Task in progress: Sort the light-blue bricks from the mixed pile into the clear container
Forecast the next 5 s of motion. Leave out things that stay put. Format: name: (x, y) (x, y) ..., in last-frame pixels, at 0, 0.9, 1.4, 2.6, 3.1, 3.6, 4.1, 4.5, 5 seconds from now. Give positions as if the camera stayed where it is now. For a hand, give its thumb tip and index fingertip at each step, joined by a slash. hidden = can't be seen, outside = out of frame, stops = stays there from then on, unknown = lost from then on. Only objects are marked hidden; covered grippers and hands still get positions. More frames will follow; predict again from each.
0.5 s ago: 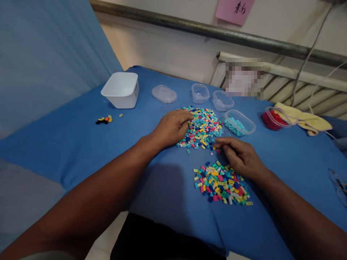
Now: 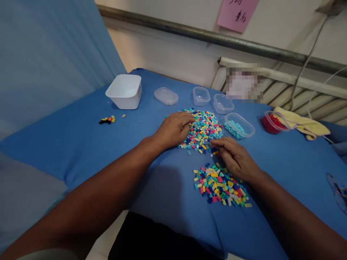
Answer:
left hand: (188, 125)/(196, 122) (187, 125)/(196, 123) (189, 127)/(198, 125) (196, 152)/(203, 152) (197, 154)/(205, 152) (200, 156)/(208, 156) (196, 141)/(195, 143) (185, 145)/(192, 146) (190, 154)/(192, 156)
right hand: (220, 150)/(208, 143) (219, 151)/(207, 139) (222, 150)/(211, 137) (218, 156)/(204, 148) (217, 157)/(203, 148) (220, 158)/(204, 153) (224, 144)/(216, 140) (211, 151)/(204, 148) (209, 155)/(204, 158)

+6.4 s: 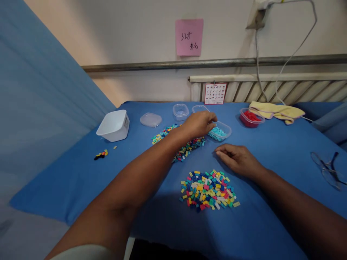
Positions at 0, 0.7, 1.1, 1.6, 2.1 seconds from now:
left hand: (212, 124)/(214, 122) (197, 146)/(198, 146) (193, 146)/(197, 144) (199, 167)/(193, 144) (203, 161)/(199, 141)

